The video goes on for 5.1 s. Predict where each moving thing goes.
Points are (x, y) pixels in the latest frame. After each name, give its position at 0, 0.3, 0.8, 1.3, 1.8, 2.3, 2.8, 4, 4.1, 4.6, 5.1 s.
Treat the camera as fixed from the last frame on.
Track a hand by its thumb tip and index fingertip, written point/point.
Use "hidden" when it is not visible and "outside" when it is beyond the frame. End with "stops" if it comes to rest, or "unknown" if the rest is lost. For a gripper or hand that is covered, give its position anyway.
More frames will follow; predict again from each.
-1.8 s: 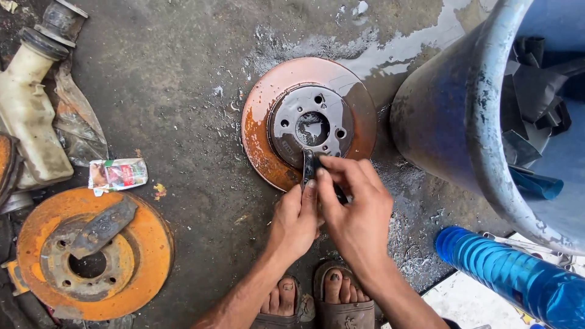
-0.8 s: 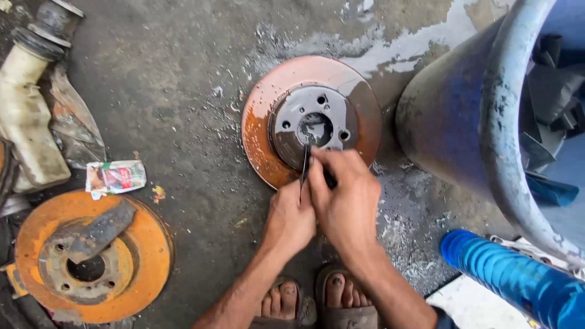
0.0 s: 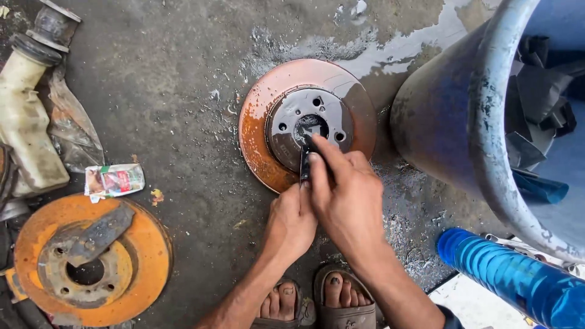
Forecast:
black abrasive stick: (320, 161) (314, 173) (318, 173) (323, 173) (327, 163) hidden hidden hidden hidden hidden hidden
left hand: (304, 185)/(314, 206) (307, 194)/(309, 202) (311, 207)/(310, 211) (311, 186)/(320, 192) (315, 183)/(326, 206) (314, 192)/(325, 208) (312, 183)/(321, 203) (311, 182)/(325, 213) (306, 181)/(314, 211) (303, 180)/(318, 211) (304, 179)/(322, 208)
right hand: (315, 160)/(312, 138) (306, 173)/(309, 143) (303, 175)/(308, 139) (304, 173)/(306, 146) (316, 156)/(325, 136) (315, 178)/(312, 147) (315, 186)/(308, 153) (314, 164)/(305, 140) (316, 184)/(308, 153) (309, 180)/(307, 149) (313, 176)/(310, 147)

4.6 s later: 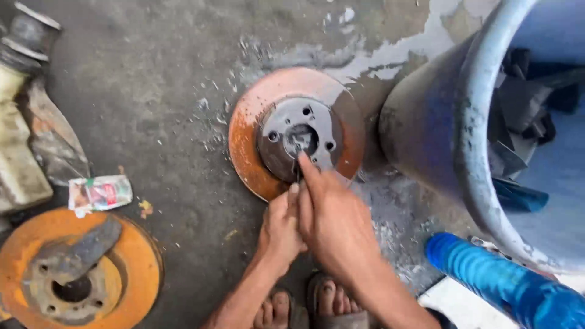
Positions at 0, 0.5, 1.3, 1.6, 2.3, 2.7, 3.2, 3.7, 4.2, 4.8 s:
black abrasive stick: hidden hidden hidden hidden hidden hidden (346, 186) (312, 168) (352, 194) (326, 173)
left hand: (296, 188)/(312, 219) (297, 187)/(315, 215) (301, 196)/(317, 210) (300, 188)/(312, 210) (309, 193)/(315, 221) (311, 193)/(320, 205) (300, 186)/(309, 203) (294, 181)/(311, 197) (301, 197)/(301, 207) (304, 196)/(305, 209)
right hand: (302, 190)/(300, 158) (306, 186)/(303, 156) (307, 190)/(304, 159) (305, 183)/(304, 158) (309, 177)/(304, 155) (316, 187)/(313, 159) (340, 190)/(333, 158) (313, 183)/(317, 144) (340, 196)/(345, 172) (308, 192)/(311, 157)

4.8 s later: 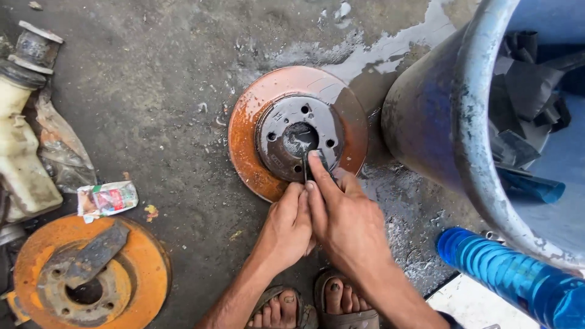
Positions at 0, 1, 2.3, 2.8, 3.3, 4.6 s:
shiny dark metal blade: (305, 174) hidden hidden hidden (305, 158) (303, 176)
black abrasive stick: (326, 169) hidden (323, 170) (324, 174) (321, 179) (320, 153)
right hand: (309, 189)/(311, 154) (325, 200)/(310, 157) (319, 190)/(314, 150) (322, 204)/(312, 156) (318, 207)/(310, 163) (306, 184)/(309, 138)

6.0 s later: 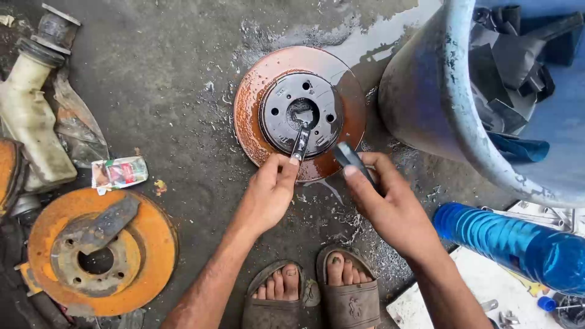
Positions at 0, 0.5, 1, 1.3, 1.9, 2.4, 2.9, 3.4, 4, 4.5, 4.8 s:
shiny dark metal blade: (300, 146) (312, 181) (298, 139) (307, 142) (311, 142) (309, 145) stops
black abrasive stick: (354, 164) (344, 164) (328, 155) (334, 153) (340, 162) (333, 151) (335, 162) (335, 159) (332, 151) stops
left hand: (293, 165)/(297, 174) (294, 175)/(296, 179) (282, 123)/(290, 111) (294, 119)/(296, 110) (298, 130)/(315, 124) (307, 135)/(308, 125) (309, 139)/(312, 134) (310, 133)/(312, 129) (312, 134)/(314, 130) (311, 132)/(312, 129) (315, 137)/(314, 132)
right hand: (348, 172)/(349, 177) (343, 176)/(348, 169) (317, 157)/(324, 149) (327, 153)/(335, 149) (330, 158)/(338, 161) (321, 142)/(332, 154) (323, 159)/(340, 170) (320, 152)/(337, 163) (315, 145)/(333, 154) (318, 143)/(334, 153) (321, 140)/(333, 156)

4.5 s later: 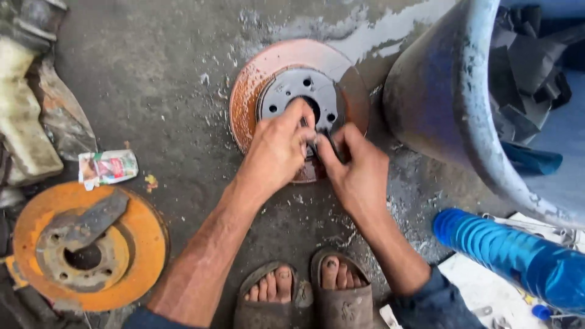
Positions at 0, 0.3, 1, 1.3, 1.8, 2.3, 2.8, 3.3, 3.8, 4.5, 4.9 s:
black abrasive stick: (334, 148) (333, 149) (336, 152) (335, 156) (337, 151) (335, 151) (337, 153) (336, 152) (336, 151) (358, 160) (338, 162)
left hand: (312, 128)/(314, 126) (317, 135)/(316, 129) (319, 136)/(319, 128) (317, 137)/(317, 132) (319, 135)/(313, 125) (317, 135)/(318, 127) (322, 138)/(319, 130) (317, 135)/(318, 129) (322, 137)/(318, 130) (304, 133)/(310, 121) (307, 130)/(317, 108)
right hand: (319, 141)/(335, 152) (323, 137)/(334, 155) (318, 144)/(337, 155) (319, 147)/(336, 160) (320, 142)/(336, 153) (317, 141)/(335, 154) (320, 142)/(336, 152) (320, 141)/(336, 155) (321, 143)/(336, 155) (350, 158)/(352, 164) (326, 153)/(335, 165)

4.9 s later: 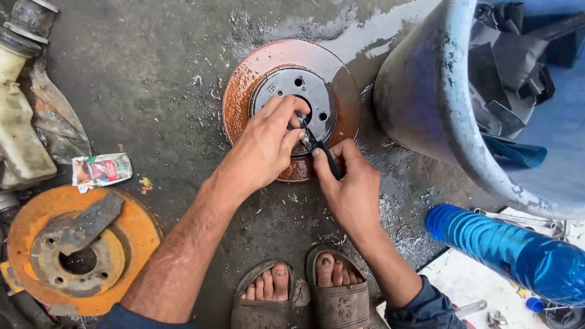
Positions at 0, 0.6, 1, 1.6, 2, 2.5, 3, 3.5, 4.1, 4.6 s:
black abrasive stick: (329, 160) (331, 161) (316, 152) (310, 149) (314, 151) (315, 152) (312, 151) (311, 150) (314, 149) (307, 148)
left hand: (298, 129)/(307, 107) (304, 124)/(308, 117) (305, 124)/(309, 118) (305, 123)/(307, 119) (307, 128)/(308, 125) (308, 129)/(308, 125) (307, 127)/(310, 123) (306, 126)/(310, 123) (307, 125)/(311, 123) (305, 120)/(307, 118)
right hand: (317, 152)/(327, 163) (318, 150)/(320, 143) (323, 169)/(315, 147) (319, 175)/(307, 138) (326, 186)/(312, 149) (333, 190)/(317, 155) (332, 187)/(315, 151) (328, 184)/(312, 148) (333, 191)/(317, 154) (326, 184)/(309, 145)

